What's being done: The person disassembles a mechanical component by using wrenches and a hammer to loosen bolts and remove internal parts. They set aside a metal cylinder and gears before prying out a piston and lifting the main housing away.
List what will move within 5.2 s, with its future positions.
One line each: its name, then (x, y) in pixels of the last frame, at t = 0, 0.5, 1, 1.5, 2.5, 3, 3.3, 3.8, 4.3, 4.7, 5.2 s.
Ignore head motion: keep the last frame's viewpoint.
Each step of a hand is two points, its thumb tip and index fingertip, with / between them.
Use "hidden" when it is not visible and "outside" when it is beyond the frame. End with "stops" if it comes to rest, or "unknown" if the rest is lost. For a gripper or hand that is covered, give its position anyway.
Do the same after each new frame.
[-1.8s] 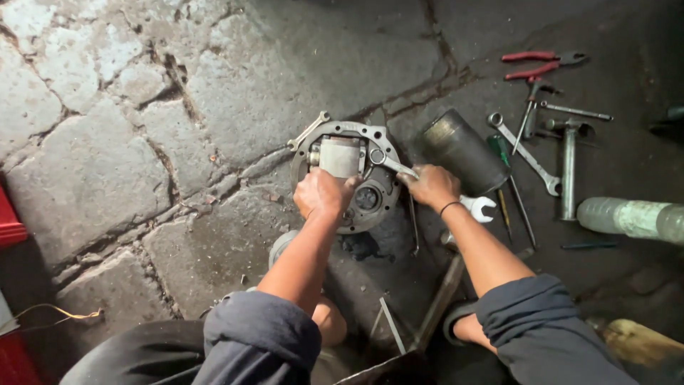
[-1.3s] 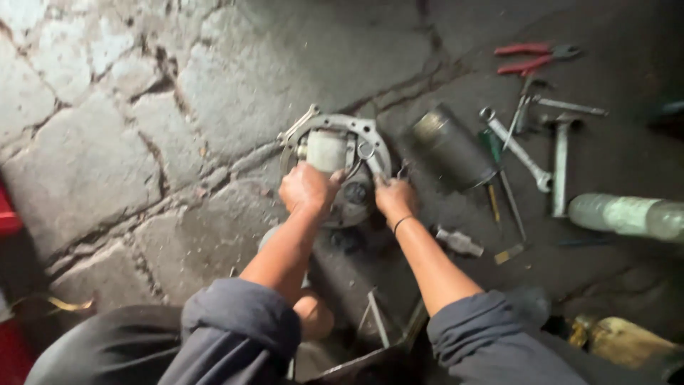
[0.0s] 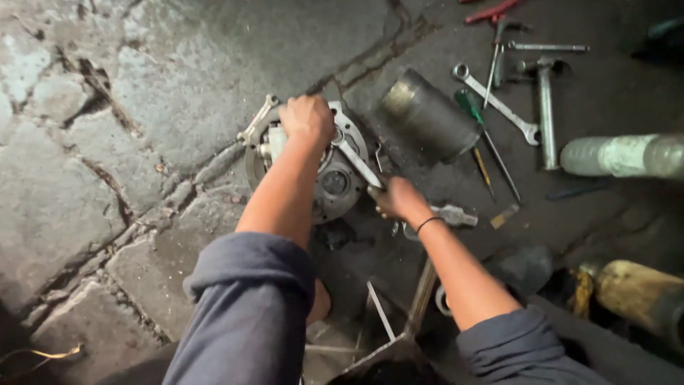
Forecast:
large combination wrench: (371, 176) (380, 179) (387, 184) (378, 198) (372, 206) (371, 205) (394, 189) (395, 190) (395, 191) (397, 194) (383, 213)
long-handled sledge hammer: (427, 276) (439, 277) (565, 235) (510, 304) (482, 270) (455, 261) (455, 261) (455, 261) (452, 260) (562, 249) (480, 341)
round metal housing assembly: (312, 163) (318, 162) (323, 166) (329, 170) (325, 176) (321, 176) (320, 172) (322, 171) (321, 173) (326, 174) (321, 179)
left hand: (322, 118)/(322, 115) (333, 125)/(316, 106) (348, 139)/(322, 115) (346, 144)/(322, 116) (352, 146)/(327, 112) (353, 150)/(329, 118) (354, 151)/(332, 117) (354, 151)/(332, 115) (350, 146)/(325, 122) (362, 148)/(329, 120) (361, 156)/(328, 116)
right hand: (369, 189)/(371, 189) (430, 233)/(456, 233) (561, 175)/(565, 185) (454, 261)/(463, 259) (470, 232)/(478, 248) (377, 213)/(382, 218) (405, 199)/(415, 200) (405, 211)/(409, 197) (459, 234)/(479, 239) (559, 216)/(554, 220) (438, 305)/(444, 301)

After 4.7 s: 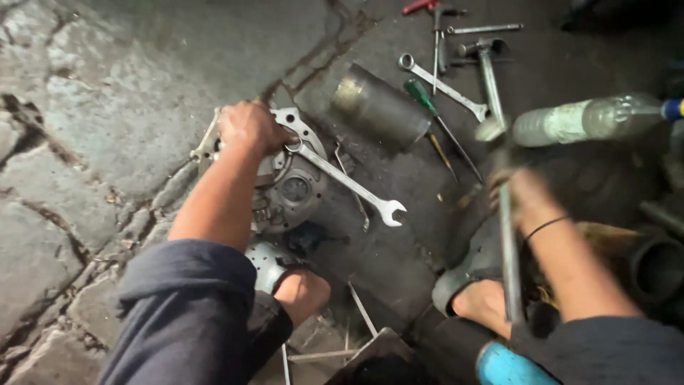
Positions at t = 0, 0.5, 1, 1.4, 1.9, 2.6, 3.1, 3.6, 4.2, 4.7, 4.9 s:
large combination wrench: (343, 179) (332, 200) (337, 191) (324, 208) (314, 214) (319, 212) (312, 210) (311, 210) (334, 196) (338, 195) (340, 195)
long-handled sledge hammer: (504, 203) (443, 304) (484, 227) (487, 289) (402, 318) (406, 315) (438, 239) (416, 222) (416, 222) (424, 228) (504, 211)
left hand: (299, 139)/(262, 116) (299, 146)/(261, 113) (304, 146)/(262, 107) (297, 147)/(270, 101) (297, 147)/(268, 111) (293, 145)/(269, 105) (304, 149)/(276, 108) (296, 158)/(279, 115) (297, 150)/(278, 112) (302, 151)/(272, 101) (305, 151)/(274, 99)
right hand: (499, 175)/(495, 179) (401, 279)/(407, 275) (498, 198)/(490, 202) (440, 250)/(445, 262) (355, 276)/(358, 282) (376, 267)/(376, 281) (432, 206)/(456, 202) (313, 228)/(314, 232) (339, 217)/(337, 220) (415, 216)/(418, 219) (493, 186)/(496, 190)

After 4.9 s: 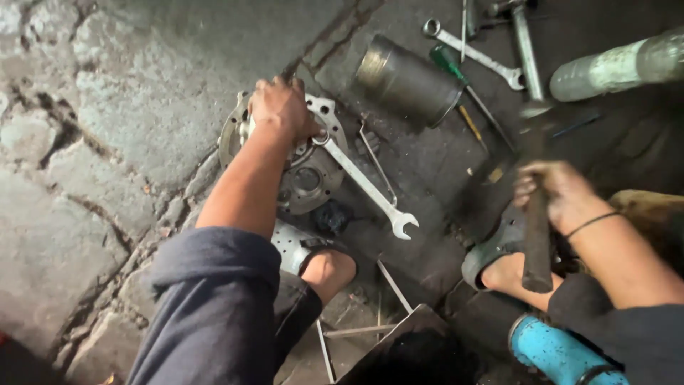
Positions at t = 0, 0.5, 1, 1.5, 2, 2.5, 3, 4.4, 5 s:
large combination wrench: (361, 180) (355, 189) (358, 185) (348, 194) (335, 203) (327, 181) (340, 157) (344, 167) (344, 167)
long-handled sledge hammer: (537, 192) (473, 307) (528, 231) (567, 236) (438, 330) (435, 201) (449, 172) stops
round metal housing assembly: (286, 153) (283, 153) (285, 152) (281, 154) (278, 146) (268, 135) (282, 123) (251, 154) (251, 154)
left hand: (324, 136)/(291, 82) (325, 136)/(278, 85) (324, 136)/(282, 87) (322, 140)/(282, 87) (308, 142)/(274, 90) (306, 126)/(264, 71) (257, 140)/(235, 118) (229, 168)/(156, 117) (218, 226)/(154, 177)
right hand: (524, 166)/(528, 170) (428, 273)/(442, 279) (530, 206)/(523, 208) (564, 198)/(565, 208) (402, 297)/(397, 318) (425, 192)/(442, 171) (346, 175)/(348, 180) (326, 169)/(323, 167) (279, 184)/(279, 183)

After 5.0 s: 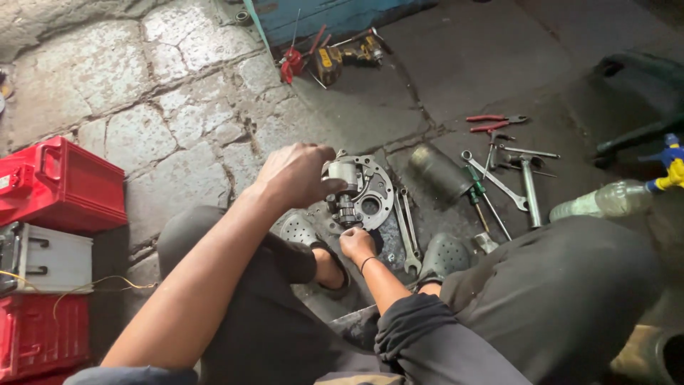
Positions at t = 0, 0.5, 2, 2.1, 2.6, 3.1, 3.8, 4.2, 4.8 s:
round metal housing assembly: (353, 192) (353, 192) (353, 192) (353, 192) (353, 192) (353, 192) (339, 205) (342, 202) (435, 240)
large hollow metal cylinder: (440, 172) (440, 172) (416, 175) (421, 181) (291, 126) (206, 131) (215, 132) (225, 129) (257, 130)
left hand: (343, 185)/(328, 161) (352, 207)/(342, 188) (350, 205)/(338, 182) (348, 201)/(335, 180) (360, 150)/(327, 150) (234, 172)/(235, 153) (198, 182)/(196, 159) (205, 185)/(204, 158) (293, 192)/(299, 178)
right hand: (344, 237)/(344, 237) (356, 228)/(362, 221) (458, 196)/(473, 220) (459, 198)/(455, 202) (361, 180)/(352, 175) (324, 211)/(329, 195) (296, 218)/(313, 226) (315, 198)/(329, 208) (405, 187)/(414, 199)

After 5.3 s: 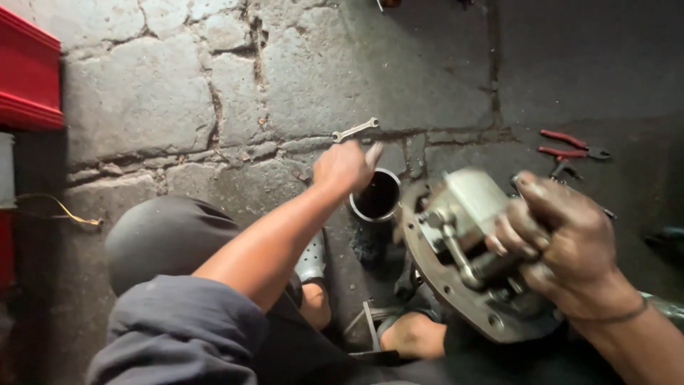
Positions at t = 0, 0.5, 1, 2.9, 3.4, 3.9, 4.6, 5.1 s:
round metal housing assembly: (481, 255) (375, 177) (376, 174) (353, 141) stops
small metal sleeve with elbow fitting: hidden hidden hidden (237, 248) (230, 263) (237, 276) outside outside
left hand: (383, 148)/(356, 160) (334, 127)/(326, 147) (337, 134)/(332, 149) (225, 254)/(223, 266) (221, 275)/(219, 283) (226, 280)/(221, 281) (143, 337)/(1, 230) unknown
right hand: (540, 177)/(532, 206) (363, 174)/(392, 194) (339, 227)/(364, 228) unknown

